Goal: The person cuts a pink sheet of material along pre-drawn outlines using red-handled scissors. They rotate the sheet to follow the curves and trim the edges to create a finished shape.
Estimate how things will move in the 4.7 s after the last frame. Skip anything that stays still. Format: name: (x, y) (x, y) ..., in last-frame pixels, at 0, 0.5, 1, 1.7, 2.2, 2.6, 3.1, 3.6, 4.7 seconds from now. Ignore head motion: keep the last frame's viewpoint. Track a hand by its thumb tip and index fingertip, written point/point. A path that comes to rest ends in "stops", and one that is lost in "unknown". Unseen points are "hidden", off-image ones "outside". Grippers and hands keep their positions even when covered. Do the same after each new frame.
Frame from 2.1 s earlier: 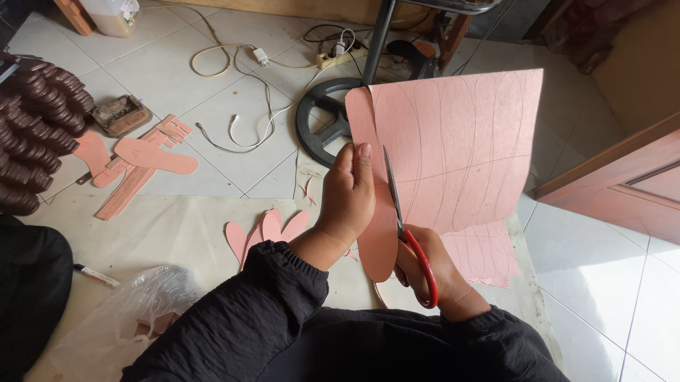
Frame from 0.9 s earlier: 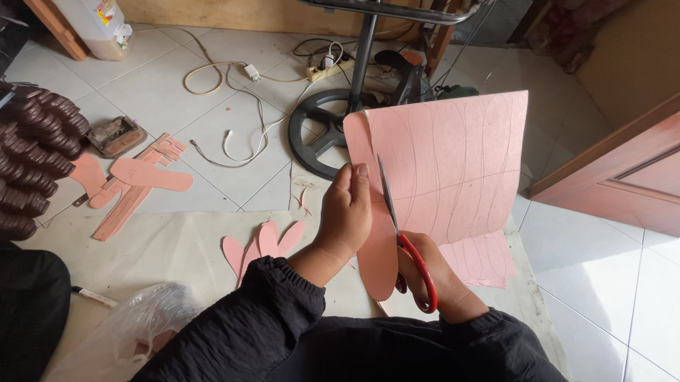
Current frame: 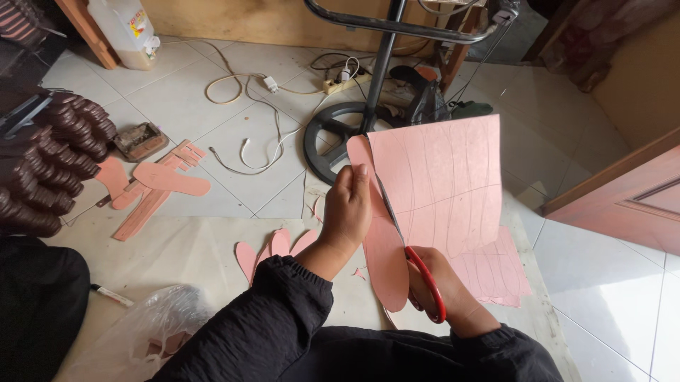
pink sheet with drawn outlines: (436, 189) (444, 192) (441, 194) (448, 193) (436, 194) (420, 185) (411, 185) (431, 191) (433, 190)
pink insole cutout: (379, 225) (386, 237) (386, 236) (394, 240) (390, 240) (394, 248) stops
left hand: (363, 168)/(368, 183) (374, 179)/(379, 191) (374, 175)/(378, 190) (383, 181)/(390, 194) (377, 181)/(384, 192) (383, 188)/(387, 202) stops
right hand: (397, 259)/(397, 278) (390, 262)/(383, 266) (389, 260)/(387, 273) (390, 269)/(387, 265) (388, 263)/(382, 269) (381, 272)/(384, 268) (388, 262)/(383, 265) (390, 261)/(389, 266) (391, 258)/(385, 261)

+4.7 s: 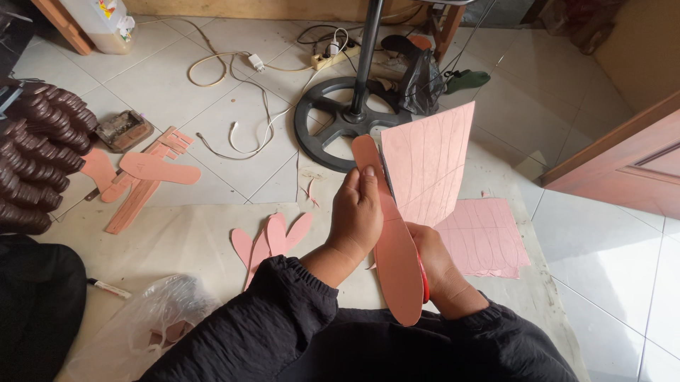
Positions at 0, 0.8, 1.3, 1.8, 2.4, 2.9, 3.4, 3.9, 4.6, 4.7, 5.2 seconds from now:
red-handled scissors: (409, 231) (391, 190) (384, 184) (384, 184) (385, 186) (382, 186) (400, 230) (383, 186) (441, 208) (444, 198) (529, 178)
pink sheet with drawn outlines: (427, 167) (423, 163) (433, 170) (437, 175) (434, 172) (431, 175) (399, 164) (413, 171) (332, 145) (350, 126) (466, 83)
pink insole cutout: (390, 230) (390, 236) (388, 233) (389, 235) (389, 235) (387, 234) (383, 235) (384, 235) (303, 171) (313, 167) (377, 183)
left hand: (371, 170)/(379, 184) (373, 176)/(380, 191) (366, 172)/(375, 185) (366, 175)/(376, 189) (367, 175)/(378, 189) (364, 174)/(373, 191) (369, 175)/(368, 196) (368, 175)/(373, 191) (260, 130)/(279, 120) (271, 125)/(290, 115) (352, 146)/(360, 147)
right hand: (387, 238)/(381, 241) (381, 252)/(381, 243) (374, 252)/(377, 246) (378, 240)/(377, 243) (377, 245)/(375, 246) (377, 241)/(377, 246) (371, 251)/(373, 244) (374, 244)/(373, 241) (417, 210)/(416, 238) (429, 190)/(415, 209) (478, 180)/(495, 177)

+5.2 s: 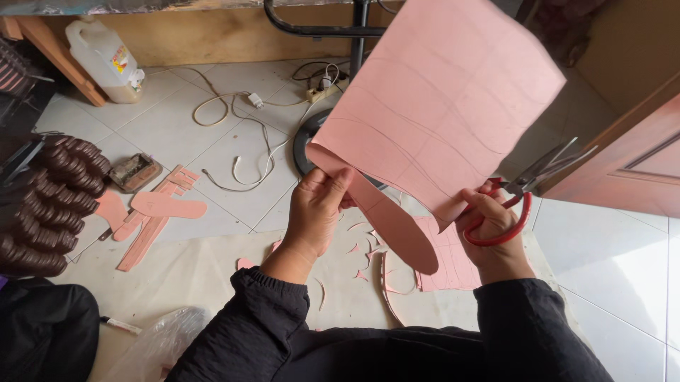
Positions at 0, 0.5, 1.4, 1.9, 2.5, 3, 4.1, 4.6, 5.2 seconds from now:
red-handled scissors: (517, 189) (564, 192) (484, 191) (505, 184) (476, 198) (413, 239) (415, 238) (412, 238) (455, 199)
pink sheet with drawn outlines: (446, 106) (482, 111) (381, 246) (416, 266) stops
pink insole cutout: (372, 204) (359, 226) (347, 186) (393, 196) (370, 182) (378, 184) (377, 185) (375, 184) (364, 174)
left hand: (345, 171)/(353, 171) (359, 190)/(366, 194) (312, 164)/(321, 158) (323, 184)/(327, 181) (364, 189)/(363, 189) (373, 189)/(368, 188) (378, 195)/(367, 194) (374, 194)/(363, 193) (358, 180)/(359, 176)
right hand: (470, 194)/(486, 190) (516, 184)/(533, 194) (454, 191)/(457, 200) (463, 194)/(477, 194) (445, 209)/(449, 207) (396, 263)/(393, 251) (399, 268)/(403, 262) (399, 264)/(403, 258) (430, 213)/(420, 217)

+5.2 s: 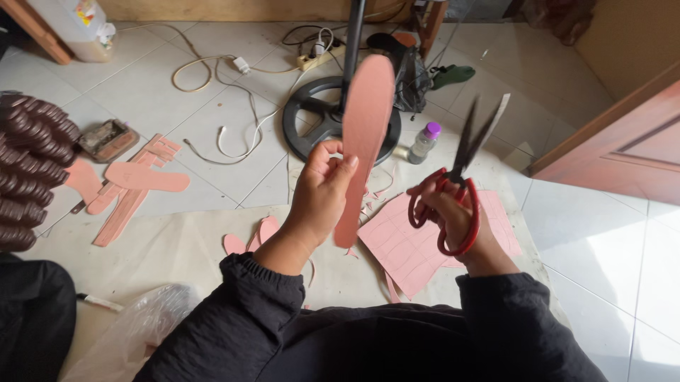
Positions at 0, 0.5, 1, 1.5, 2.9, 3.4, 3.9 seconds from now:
red-handled scissors: (455, 178) (502, 164) (526, 170) (423, 215) (439, 196) (438, 201) (404, 223)
pink insole cutout: (361, 149) (414, 189) (425, 167) (357, 155) (375, 179) (360, 165) (371, 172)
left hand: (355, 155)/(355, 151) (399, 224)/(396, 187) (379, 176)/(356, 169) (350, 174)/(356, 159) (344, 169)/(339, 132) (359, 168)/(366, 167) (367, 176)/(372, 175)
right hand: (428, 192)/(417, 196) (466, 173)/(462, 175) (475, 169)/(476, 170) (387, 226)/(394, 214) (398, 221)/(415, 216) (414, 222)/(417, 220) (382, 254)/(387, 248)

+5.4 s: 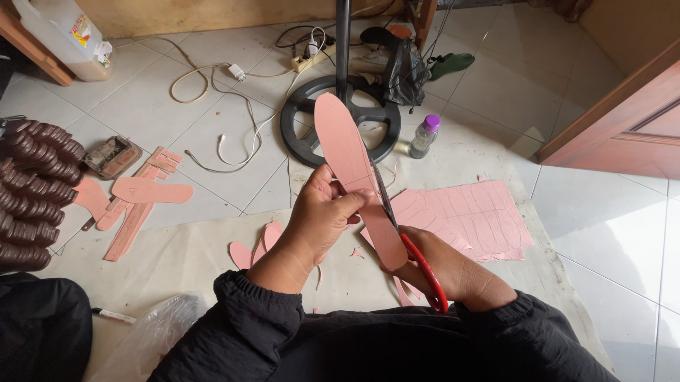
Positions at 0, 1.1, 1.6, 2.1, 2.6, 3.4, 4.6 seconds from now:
red-handled scissors: (401, 233) (401, 232) (403, 229) (407, 230) (405, 226) (404, 228) (403, 214)
pink insole cutout: (357, 183) (363, 182) (366, 182) (362, 186) (370, 197) (367, 196) (382, 207)
left hand: (367, 192)/(361, 176) (368, 191)/(362, 184) (370, 189)/(364, 186) (364, 182)/(364, 179) (365, 195)/(363, 181) (362, 193)/(360, 179) (377, 199)/(376, 188)
right hand: (386, 264)/(388, 256) (389, 253)/(401, 255) (396, 255)/(401, 254) (402, 260)/(402, 261) (401, 262)/(405, 261) (397, 263)/(403, 265) (398, 256)/(408, 265)

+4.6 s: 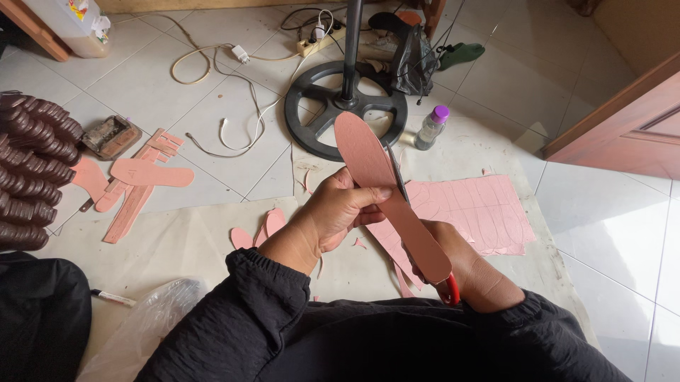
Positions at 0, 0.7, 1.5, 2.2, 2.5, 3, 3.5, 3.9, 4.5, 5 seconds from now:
red-handled scissors: (409, 206) (403, 200) (408, 196) (408, 191) (411, 191) (409, 192) (412, 191) (412, 193) (417, 205) (419, 209)
pink insole cutout: (390, 197) (386, 201) (399, 206) (406, 211) (411, 213) (408, 212) (415, 220) (416, 219) (416, 229) (416, 228)
left hand: (385, 189)/(384, 178) (360, 166)/(355, 167) (372, 176)/(371, 167) (378, 180)/(378, 172) (380, 181)/(378, 176) (378, 180)/(380, 175) (387, 186)/(386, 180) (385, 186)/(385, 181) (389, 192)/(387, 188) (388, 192)/(387, 187)
right hand: (403, 248)/(412, 257) (404, 244)/(418, 263) (413, 248)/(423, 258) (405, 240)/(415, 254) (410, 242)/(418, 251) (409, 242)/(417, 251) (413, 236)/(414, 247) (415, 238)/(420, 250) (405, 239)/(410, 243) (408, 238)/(417, 248)

